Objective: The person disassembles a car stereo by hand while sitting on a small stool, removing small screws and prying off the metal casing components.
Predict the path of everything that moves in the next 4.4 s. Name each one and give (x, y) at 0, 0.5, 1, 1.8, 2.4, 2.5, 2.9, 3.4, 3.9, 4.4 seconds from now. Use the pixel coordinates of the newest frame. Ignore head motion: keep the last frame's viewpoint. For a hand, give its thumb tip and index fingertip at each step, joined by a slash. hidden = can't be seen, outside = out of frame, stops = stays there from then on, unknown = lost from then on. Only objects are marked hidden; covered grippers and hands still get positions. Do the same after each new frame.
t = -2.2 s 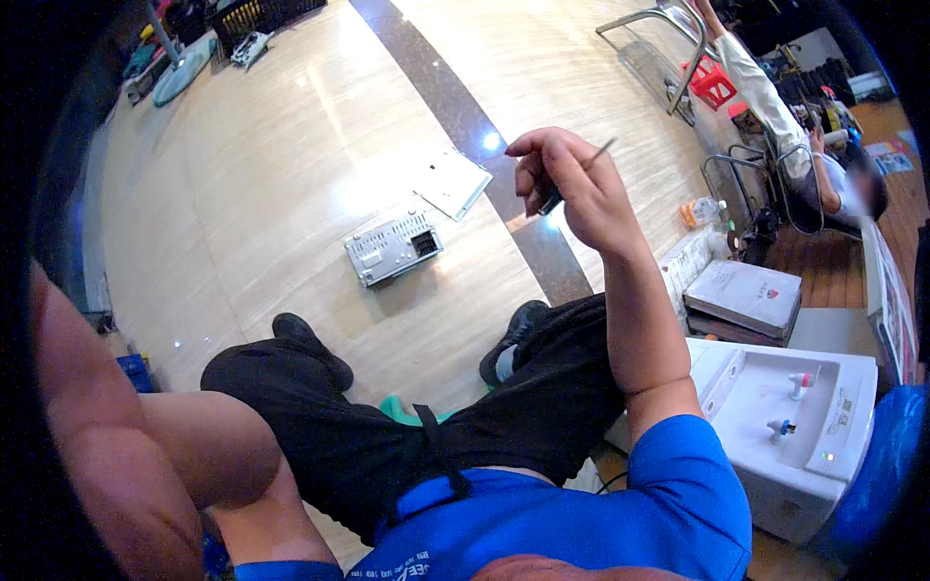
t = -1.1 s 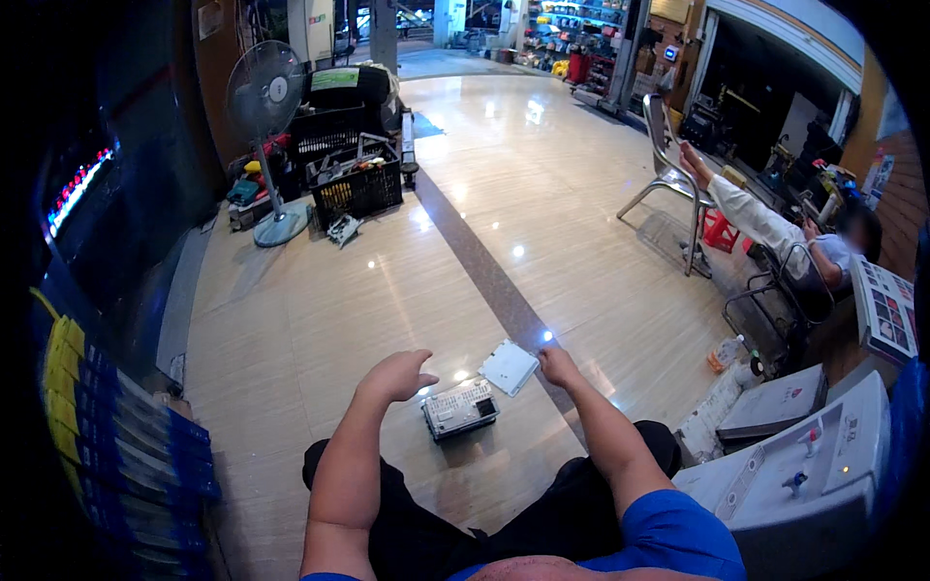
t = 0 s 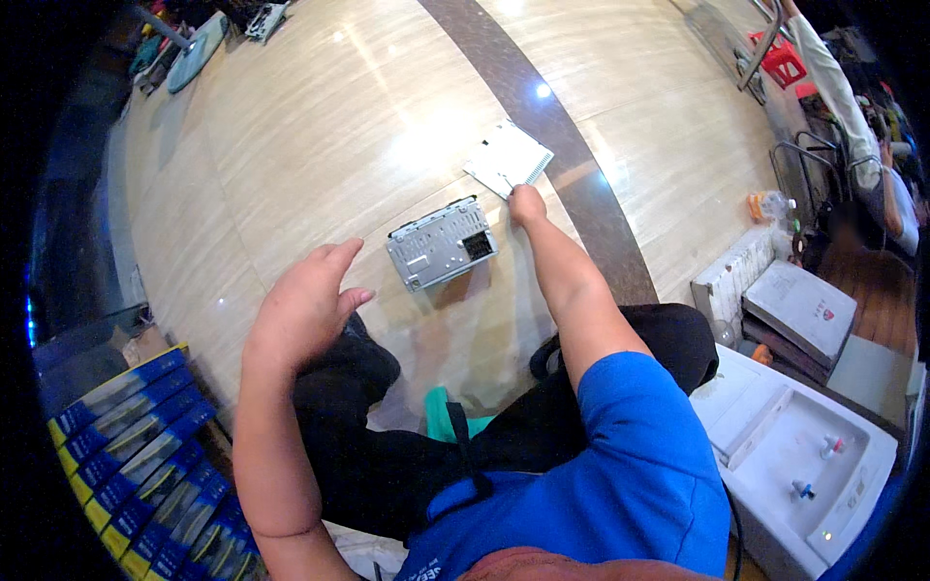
small screwdriver: (511, 189) (511, 179) (510, 168) (447, 195) (462, 201) (462, 203) (454, 206) (453, 209) (459, 207) (429, 252)
left hand: (359, 294)/(350, 246) (382, 284)/(371, 244) (372, 266)/(359, 237) (436, 196)/(440, 209) (439, 195)/(451, 214) (439, 195)/(455, 214) (430, 194)/(444, 212) (423, 193)/(436, 212) (441, 197)/(453, 218) (313, 129)/(349, 129)
right hand: (508, 197)/(510, 198) (520, 192)/(520, 194) (500, 167)/(502, 170) (441, 206)/(448, 194) (459, 216)/(461, 203) (461, 216)/(463, 203) (458, 207)/(460, 194) (456, 215)/(459, 205) (462, 211)/(463, 202) (423, 257)/(431, 250)

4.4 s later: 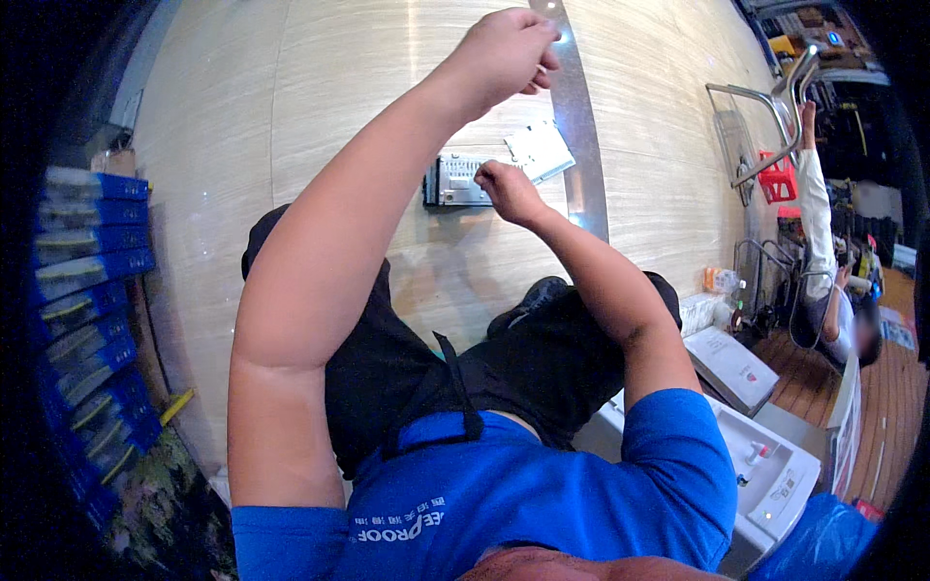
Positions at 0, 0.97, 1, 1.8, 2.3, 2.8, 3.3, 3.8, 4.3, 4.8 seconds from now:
small screwdriver: (481, 177) (454, 189) stops
left hand: (551, 28)/(554, 45) (540, 10)/(532, 26) (539, 11)/(532, 25) (538, 15)/(532, 25) (534, 17)/(527, 23) stops
right hand: (476, 178)/(482, 178) (464, 192)/(462, 191) stops

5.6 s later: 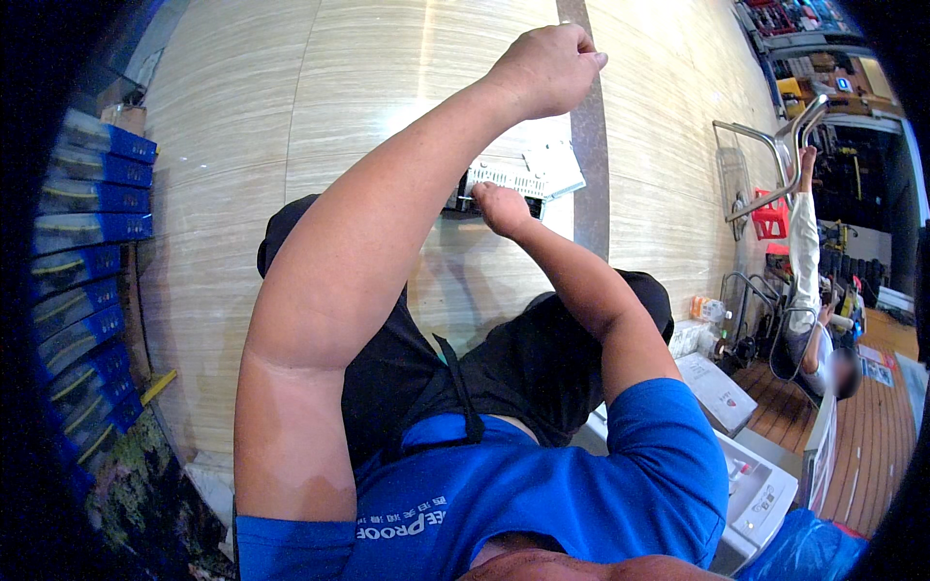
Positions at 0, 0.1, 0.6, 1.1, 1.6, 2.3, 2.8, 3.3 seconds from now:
small screwdriver: (472, 198) (472, 197) (475, 191) (479, 206) (477, 202) (507, 197) (509, 198) (498, 198)
left hand: (602, 59)/(584, 58) (601, 57)/(584, 56) (593, 67)/(580, 67) (580, 73)/(567, 72) (586, 66)/(569, 60) (583, 72)/(567, 69) (544, 134)/(536, 112) (544, 136)/(537, 113)
right hand: (486, 201)/(484, 198) (486, 200)/(483, 197) (479, 199)/(486, 197) (469, 199)/(488, 210) (471, 196)/(489, 223) (520, 209)/(513, 203) (519, 204)/(519, 205) (511, 206)/(506, 201)

